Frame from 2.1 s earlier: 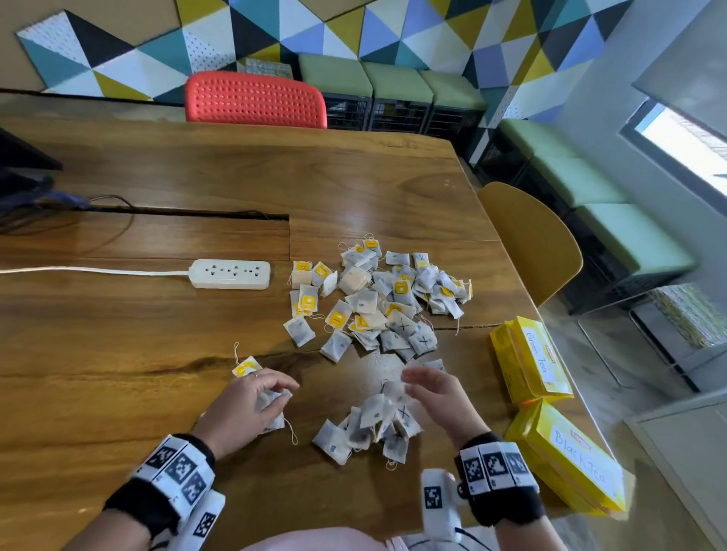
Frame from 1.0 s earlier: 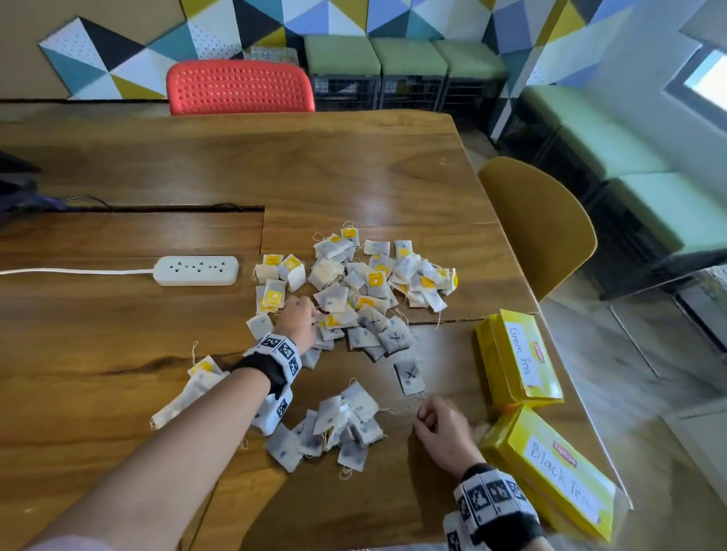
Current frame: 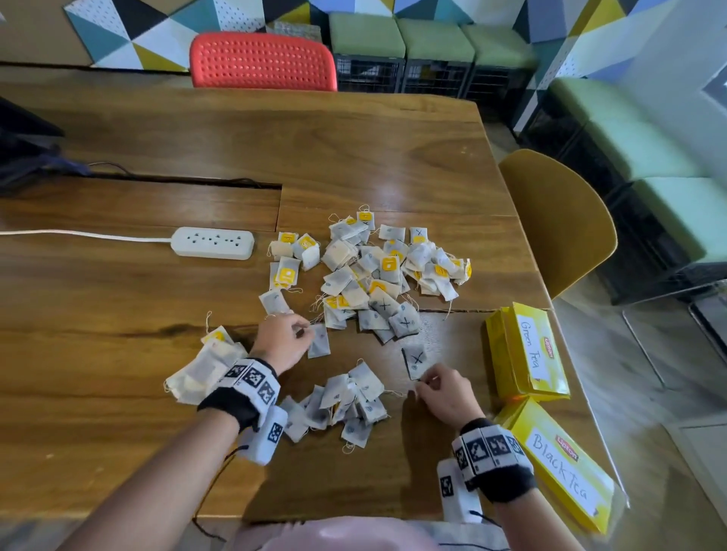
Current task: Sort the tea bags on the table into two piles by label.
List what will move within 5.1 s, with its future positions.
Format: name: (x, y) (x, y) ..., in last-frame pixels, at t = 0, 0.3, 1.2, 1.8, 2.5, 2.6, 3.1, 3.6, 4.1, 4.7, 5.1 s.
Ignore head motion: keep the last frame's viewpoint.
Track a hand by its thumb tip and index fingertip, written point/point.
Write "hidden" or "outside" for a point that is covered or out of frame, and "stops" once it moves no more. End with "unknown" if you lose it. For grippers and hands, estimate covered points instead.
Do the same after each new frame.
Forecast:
grey tea bag: (318, 341) (318, 343) (245, 341) (192, 340) stops
tea bag marked X: (416, 360) (415, 355) (408, 352) (409, 324) hidden hidden hidden hidden hidden hidden hidden
tea bag marked X: (406, 320) (406, 320) (406, 320) (406, 320) (370, 347) (369, 347) (382, 374) stops
tea bag marked X: (384, 303) (384, 303) (384, 303) (384, 303) (384, 303) (368, 320) (333, 353) stops
grey tea bag: hidden hidden hidden hidden hidden hidden hidden (381, 317) (384, 318) (406, 336) (394, 335)
left hand: (312, 328)/(308, 325) (324, 348)/(315, 339) (226, 364)/(234, 352) (265, 388)/(280, 381) (296, 404)/(305, 393) (298, 405)/(305, 393) (299, 403)/(308, 393) (300, 402)/(309, 393) (299, 403)/(307, 395) (300, 399)/(308, 392) (293, 392)/(303, 381)
right hand: (418, 381)/(421, 380) (414, 362)/(425, 350) (409, 361)/(418, 354) (401, 338)/(406, 325) (379, 345)/(385, 314) (360, 347)/(360, 314) (365, 335)/(372, 305) (398, 309)/(400, 318) (383, 324)/(386, 313) (400, 342)/(401, 325) (401, 342)/(400, 338)

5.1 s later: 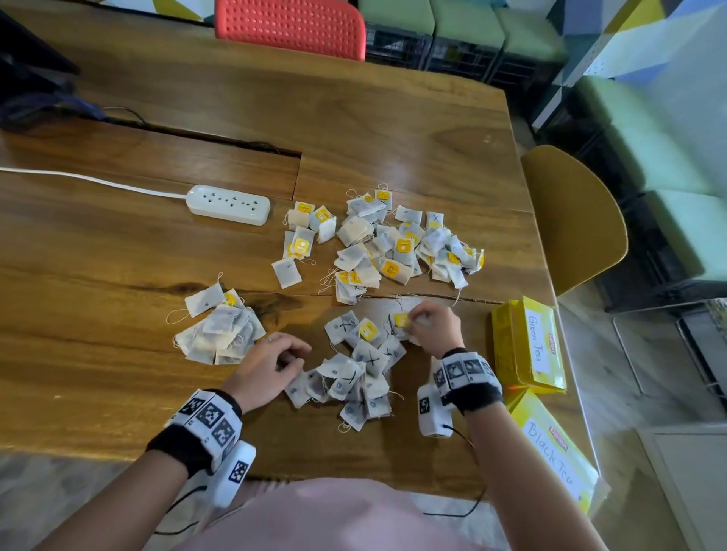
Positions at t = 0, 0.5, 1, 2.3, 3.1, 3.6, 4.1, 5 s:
tea bag with yellow tag: (365, 332) (365, 332) (365, 332) (363, 327) (383, 333) stops
tea bag with yellow tag: (400, 323) (395, 351) (396, 357) (396, 357) (396, 357) (396, 357) (396, 357) hidden
grey tea bag: (403, 316) (387, 313) (387, 314) (292, 318) hidden hidden hidden hidden
small bunch of tea bags: (349, 285) (349, 285) (349, 285) (349, 285) (361, 278) (355, 254) (363, 267) (329, 326)
left hand: (302, 360)/(312, 351) (325, 351)/(333, 345) (308, 362)/(318, 355) (297, 321)/(306, 306) (350, 284)/(362, 287) (348, 236)/(347, 234) (373, 272)/(366, 249) (321, 309)/(340, 292)
right hand: (409, 323)/(408, 319) (399, 328)/(393, 321) (384, 321)/(393, 316) (377, 338)/(378, 330) (416, 357)/(420, 353) (417, 350)/(420, 347) (380, 269)/(380, 265) (339, 320)/(349, 313)

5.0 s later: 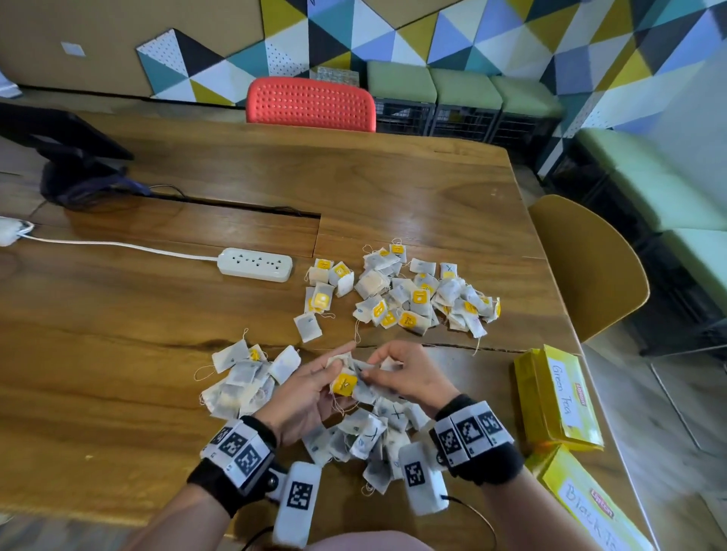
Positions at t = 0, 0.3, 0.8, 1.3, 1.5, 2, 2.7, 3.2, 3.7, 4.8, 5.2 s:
small bunch of tea bags: (350, 379) (327, 373) (296, 378) (251, 362) (245, 366) hidden hidden hidden hidden hidden hidden
white tea bag: (366, 386) (373, 388) (347, 383) hidden hidden hidden hidden hidden hidden hidden hidden
white tea bag: (308, 327) (308, 327) (308, 327) (308, 327) (308, 327) (304, 337) (297, 356) (276, 388) (281, 405) (297, 411) (330, 418)
tea bags with yellow tag: (319, 299) (319, 299) (319, 299) (319, 299) (319, 299) (319, 318) (298, 344) (275, 381) (264, 384) (258, 359) (258, 359)
tea bag with yellow tag: hidden hidden hidden hidden hidden hidden hidden hidden hidden (301, 372) (333, 387)
left hand: (342, 362)/(359, 346) (322, 353)/(341, 340) (308, 355)/(319, 359) (249, 372)/(262, 359) (233, 369)/(243, 345) (200, 367)/(205, 357) (241, 356)/(254, 327) (257, 383)/(267, 366) (252, 383)/(264, 367) (250, 352)/(244, 350) (243, 354)/(236, 353)
right hand: (360, 374)/(368, 366) (376, 380)/(383, 383) (360, 378)/(345, 365) (300, 365)/(321, 363) (309, 343)/(316, 335) (319, 326)/(310, 311) (294, 343)/(299, 341) (295, 355)/(271, 363) (282, 384)/(270, 383) (281, 376)/(292, 368) (312, 399)/(318, 385)

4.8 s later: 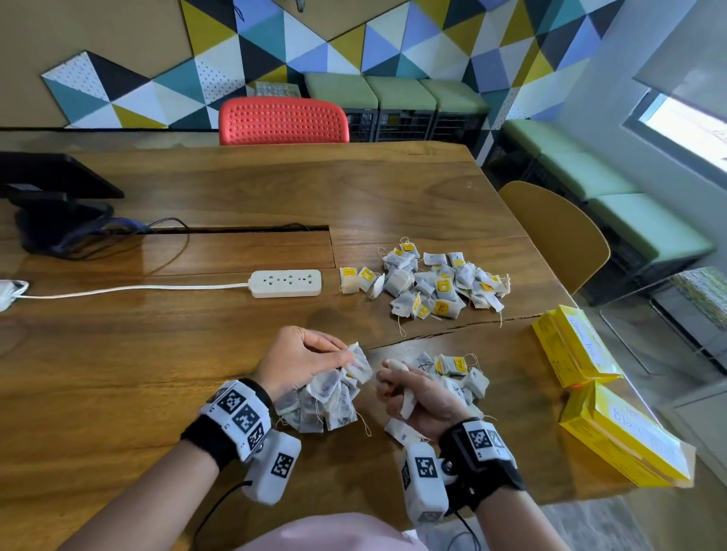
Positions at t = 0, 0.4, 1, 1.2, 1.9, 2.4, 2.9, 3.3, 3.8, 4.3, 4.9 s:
white tea bag: (407, 401) (431, 401) (454, 414) (461, 415) (487, 389) (476, 370) (468, 382) hidden hidden hidden hidden
tea bag with yellow tag: (394, 368) (422, 375) (440, 395) (453, 391) (433, 372) (431, 372) (415, 366) (322, 368) stops
beige tea bag: (398, 282) (398, 282) (398, 282) (398, 282) (398, 282) (398, 282) (398, 282) (398, 282) (398, 282) (394, 282) (466, 301)
left hand: (351, 358)/(347, 357) (341, 363)/(335, 363) (437, 399)/(437, 378) (451, 397)/(452, 393) (430, 370)/(430, 370) (428, 373)/(428, 367) (411, 369)/(411, 362) (336, 397)/(344, 388) (368, 398)/(384, 385) (371, 395)/(383, 380) (415, 355)/(423, 343)
right hand: (379, 375)/(384, 367) (407, 389)/(410, 376) (436, 376)/(414, 385) (451, 365)/(428, 383) (485, 393)/(486, 385) (484, 378)/(489, 374) (482, 382)/(475, 371) (485, 349)/(478, 346) (423, 276)/(415, 266) (397, 282)/(392, 278) (461, 292)/(466, 289)

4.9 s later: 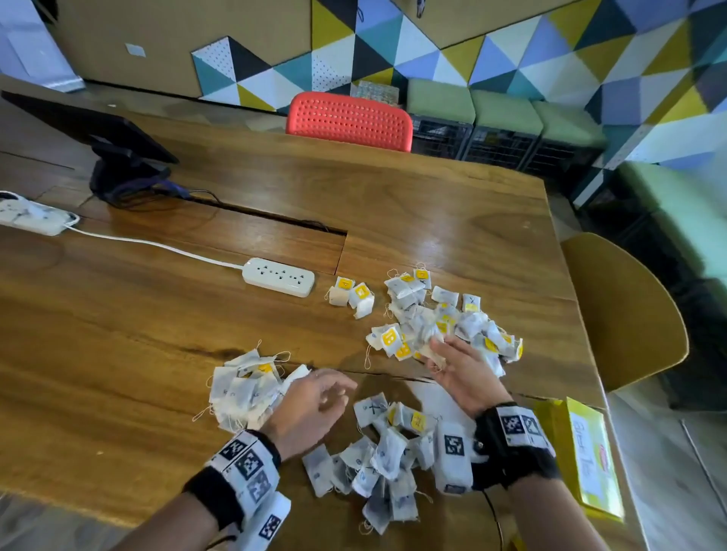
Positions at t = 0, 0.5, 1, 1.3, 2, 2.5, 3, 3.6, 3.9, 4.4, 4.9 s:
beige tea bag: (434, 353) (368, 389) (332, 393) (308, 377) (243, 335) (271, 364) stops
white tea bag: hidden (391, 390) (384, 401) (336, 397) (258, 367) hidden hidden hidden hidden hidden hidden
handful of tea bags: (409, 286) (409, 286) (409, 286) (409, 286) (409, 286) (409, 286) (406, 284) (414, 295) (453, 295) (500, 430) (481, 492)
left hand: (348, 393)/(361, 384) (382, 412)/(382, 378) (339, 411)/(345, 374) (308, 380)/(320, 358) (227, 333)/(233, 312) (233, 376)/(244, 371) (180, 410)/(186, 391) (179, 413)/(188, 392) (179, 409)/(189, 393) (257, 394)/(271, 387) (433, 538)/(441, 446)
right hand: (428, 341)/(435, 340) (394, 385)/(386, 389) (374, 391)/(369, 388) (307, 388)/(315, 387) (241, 376)/(270, 349) (359, 363)/(364, 356) (402, 297)/(413, 277) (419, 303)/(408, 294) (448, 297)/(453, 288) (486, 431)/(488, 424) (485, 514)/(491, 503)

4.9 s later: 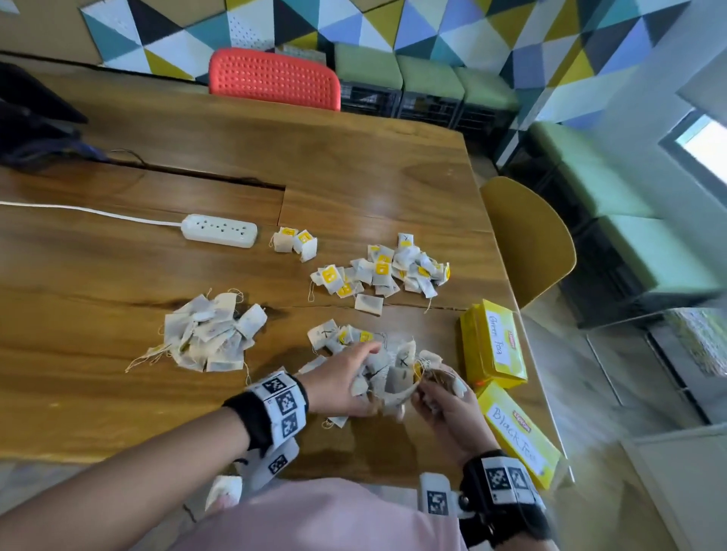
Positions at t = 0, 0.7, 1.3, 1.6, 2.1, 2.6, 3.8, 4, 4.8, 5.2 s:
handful of tea bags: (418, 373) (447, 358) (426, 364) (407, 362) (421, 364) (408, 362) (402, 352) (388, 362) (387, 358) (360, 362)
white tea bag: hidden (396, 348) (376, 345) (369, 343) (354, 318) (292, 331) stops
white tea bag: hidden hidden hidden hidden hidden hidden hidden (392, 333) (301, 320) (218, 313)
left hand: (381, 408)/(384, 343) (401, 354)/(411, 352) (408, 357)/(393, 326) (402, 371)/(393, 334) (361, 322)/(359, 307) (386, 349)/(388, 325) (371, 330)/(373, 322) (399, 336)/(400, 321) (304, 315)/(323, 321) (235, 331)/(251, 319)
right hand: (421, 382)/(424, 374) (458, 350)/(456, 343) (432, 357)/(412, 351) (414, 364)/(387, 357) (420, 358)/(392, 357) (404, 350)/(389, 353) (392, 353)/(385, 354) (373, 364)/(369, 359) (381, 350)/(376, 350) (359, 354)/(354, 354)

